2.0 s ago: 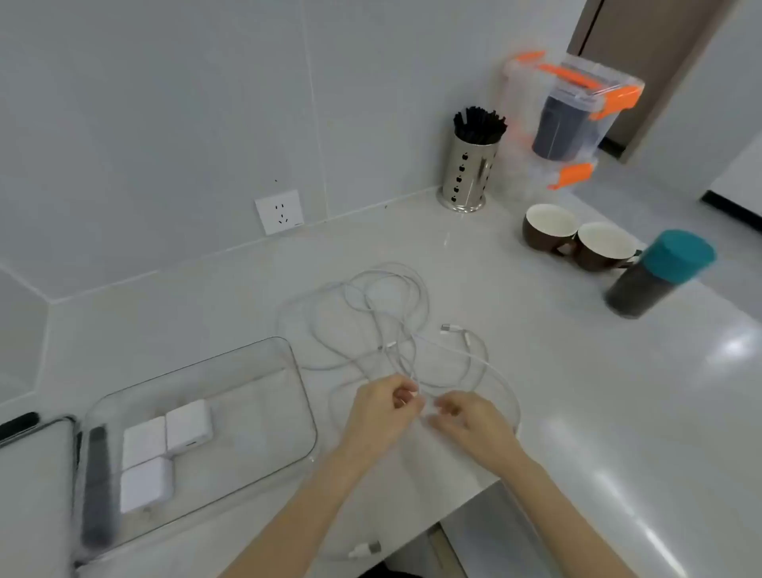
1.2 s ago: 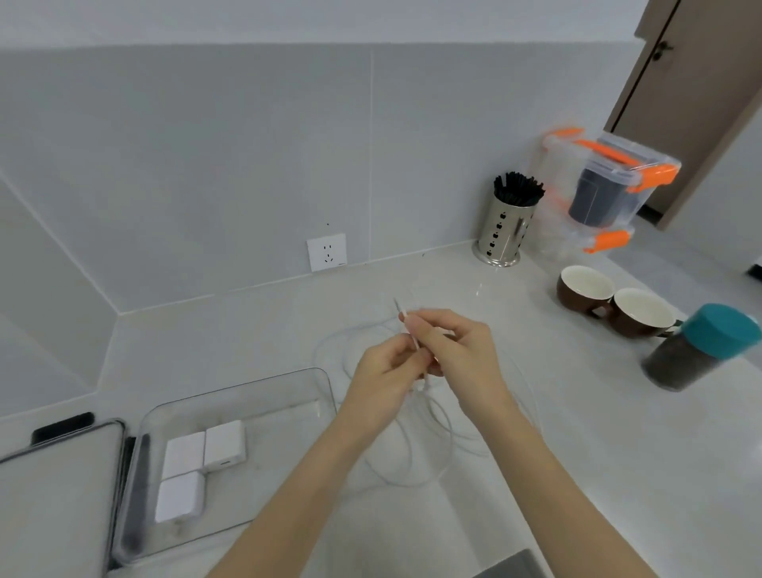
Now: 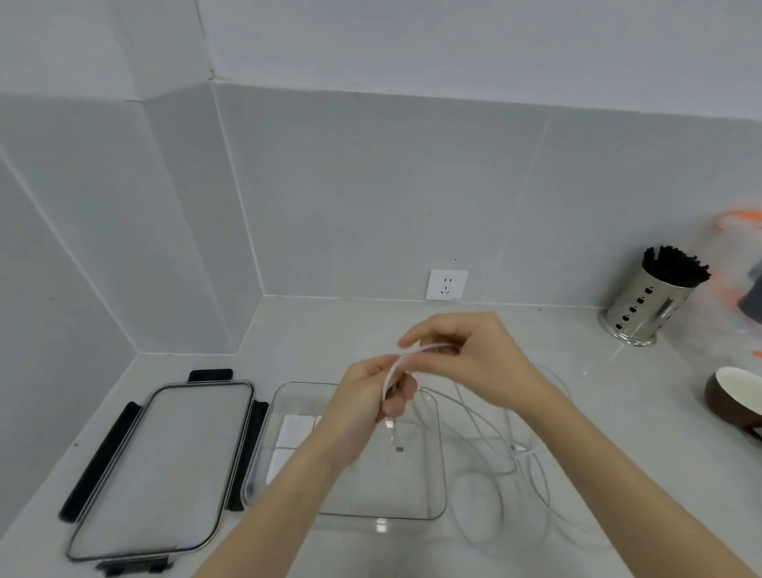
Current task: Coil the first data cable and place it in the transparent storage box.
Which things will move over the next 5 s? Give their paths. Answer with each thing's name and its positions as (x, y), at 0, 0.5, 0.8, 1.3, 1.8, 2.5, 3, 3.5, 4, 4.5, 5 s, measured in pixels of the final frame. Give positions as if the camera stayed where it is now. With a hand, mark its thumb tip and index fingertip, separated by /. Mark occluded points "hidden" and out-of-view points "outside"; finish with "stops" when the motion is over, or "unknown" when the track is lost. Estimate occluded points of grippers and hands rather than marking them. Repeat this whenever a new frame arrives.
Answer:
white data cable (first): (458, 399) (432, 436) (408, 415) (432, 376) (382, 396) (417, 377) (398, 365) (395, 381) (428, 374) (426, 381) (411, 311)
left hand: (415, 365)/(425, 379) (375, 291)/(397, 300) (366, 318)/(382, 333) (423, 348)/(427, 377) (378, 332)/(389, 347) (415, 335)/(426, 363) (385, 300)/(401, 316) (395, 344)/(391, 365) (418, 349)/(417, 382) (423, 353)/(423, 381) (388, 275)/(397, 303)
right hand: (400, 360)/(397, 350) (382, 393)/(363, 400) (385, 395)/(379, 401) (409, 335)/(409, 347) (386, 403)/(377, 397) (409, 340)/(408, 357) (404, 359)/(402, 388) (399, 391)/(394, 392) (433, 368)/(425, 368) (459, 398)/(477, 420) (438, 337)/(430, 346)

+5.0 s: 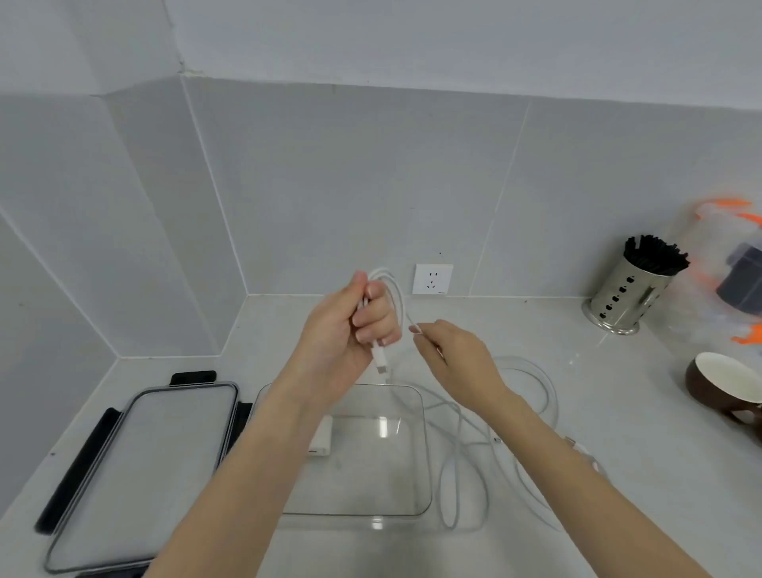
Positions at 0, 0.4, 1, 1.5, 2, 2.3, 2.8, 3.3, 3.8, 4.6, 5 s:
white data cable (first): (389, 307) (355, 353) (372, 396) (383, 403) (386, 395) (393, 380) (383, 386) (374, 393) (376, 395) (376, 399) (383, 391)
left hand: (363, 272)/(372, 300) (342, 306)/(350, 322) (371, 339)/(378, 393) (364, 345)/(396, 383) (372, 385)/(351, 406) (377, 369)/(363, 396) (362, 371)/(356, 394) (359, 384)/(351, 407) (365, 393)/(351, 410) (361, 383)/(357, 408) (367, 379)/(368, 405)
right hand: (419, 332)/(412, 341) (384, 424)/(384, 420) (373, 372)/(376, 370) (367, 362)/(379, 372) (388, 352)/(388, 351) (387, 362)/(381, 365) (385, 405)/(371, 386) (381, 392)/(367, 373) (382, 377)/(381, 369) (420, 360)/(422, 362) (407, 382)/(388, 378)

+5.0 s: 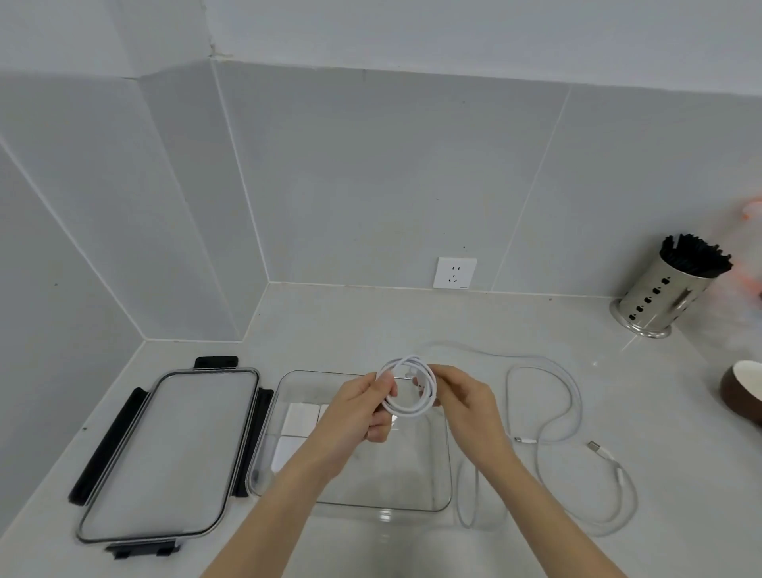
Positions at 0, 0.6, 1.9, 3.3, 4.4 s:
white data cable (first): (407, 386) (411, 399) (410, 401) (394, 416) (388, 426)
left hand: (392, 373)/(392, 400) (375, 371)/(383, 386) (409, 389)/(387, 413) (379, 409)/(387, 418) (380, 428)/(379, 423)
right hand: (431, 378)/(413, 373) (417, 373)/(432, 405) (416, 372)/(431, 401) (404, 404)/(403, 422) (430, 389)/(415, 382)

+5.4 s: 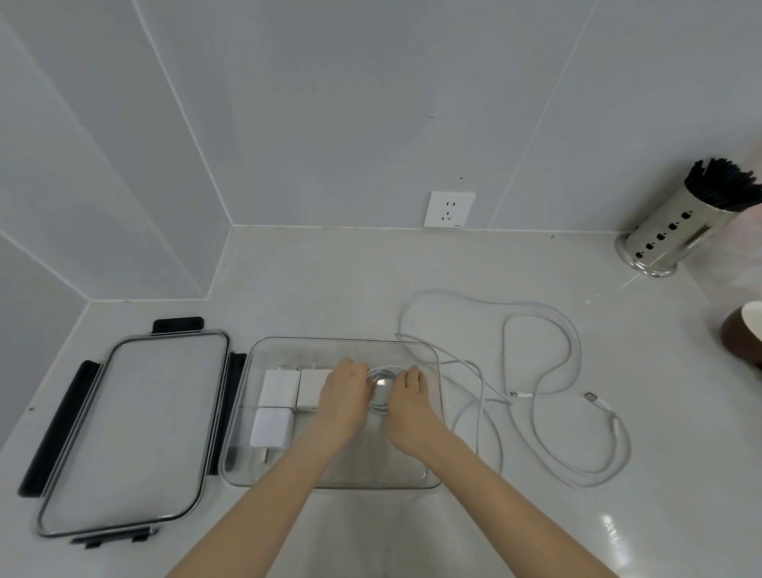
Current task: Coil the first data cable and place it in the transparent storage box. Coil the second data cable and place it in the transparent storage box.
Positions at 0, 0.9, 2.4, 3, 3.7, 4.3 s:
white data cable (second): (518, 420) (533, 421) (536, 345) (421, 345) (366, 394) (412, 346)
left hand: (370, 377)/(364, 380) (511, 407)/(497, 406) (515, 273)/(536, 286) (434, 269)/(452, 314) (307, 216)/(331, 226) (390, 320)/(386, 358)
right hand: (396, 411)/(410, 367) (567, 399)/(555, 392) (640, 293)/(624, 293) (438, 277)/(407, 258) (375, 397)/(394, 428) (382, 267)/(413, 288)

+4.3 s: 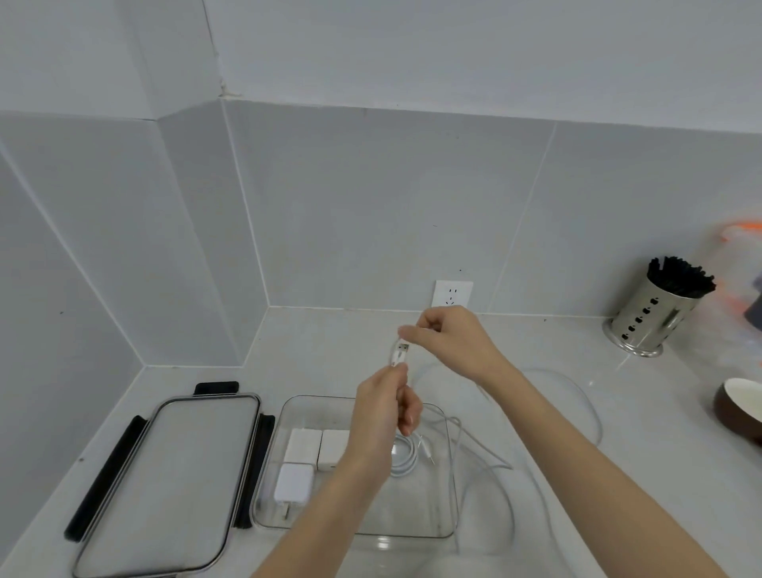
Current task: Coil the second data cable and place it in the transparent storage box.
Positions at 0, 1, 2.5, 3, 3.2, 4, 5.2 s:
white data cable (second): (423, 387) (397, 406) (413, 393) (389, 387) (380, 367) (375, 371) (394, 404)
left hand: (405, 368)/(403, 393) (371, 325)/(413, 337) (407, 370)/(433, 386) (377, 316)/(418, 326) (386, 306)/(440, 319) (366, 330)/(394, 340) (397, 372)/(391, 420)
right hand: (399, 329)/(422, 345) (413, 416)/(421, 421) (418, 362)/(422, 382) (394, 434)/(407, 478) (412, 429)/(455, 442) (381, 394)/(383, 420) (397, 406)/(394, 420)

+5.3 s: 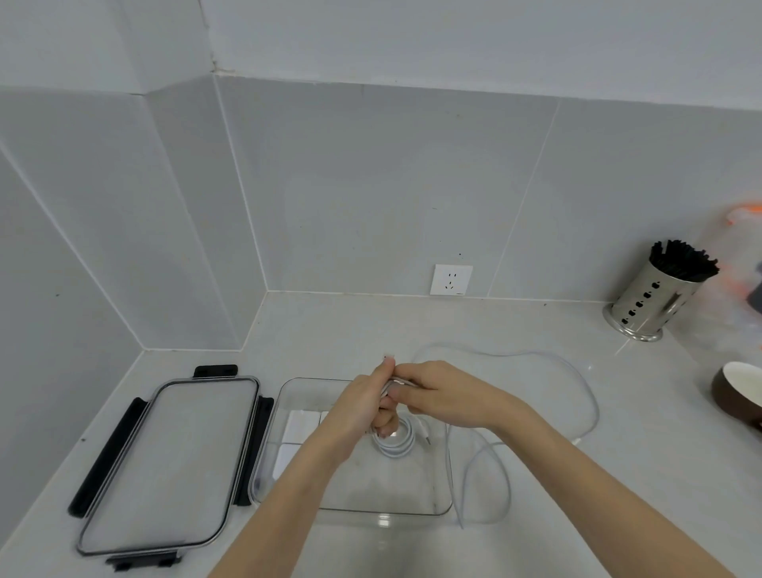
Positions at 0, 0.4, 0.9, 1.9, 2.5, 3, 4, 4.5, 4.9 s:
white data cable (second): (393, 387) (394, 409) (400, 395) (386, 374) (405, 380) (415, 384) (409, 405) (407, 401) (404, 395)
left hand: (395, 353)/(385, 403) (389, 350)/(388, 410) (385, 378)/(400, 387) (364, 368)/(378, 380) (385, 372)/(396, 382) (393, 376)/(408, 383) (399, 380)/(406, 386) (395, 380)/(408, 391) (391, 370)/(408, 387)
right hand: (386, 386)/(388, 403) (383, 384)/(395, 386) (402, 364)/(414, 375) (401, 356)/(416, 364) (404, 361)/(396, 367) (421, 341)/(412, 341) (397, 370)/(390, 372) (415, 373)/(415, 375) (398, 386)/(396, 386)

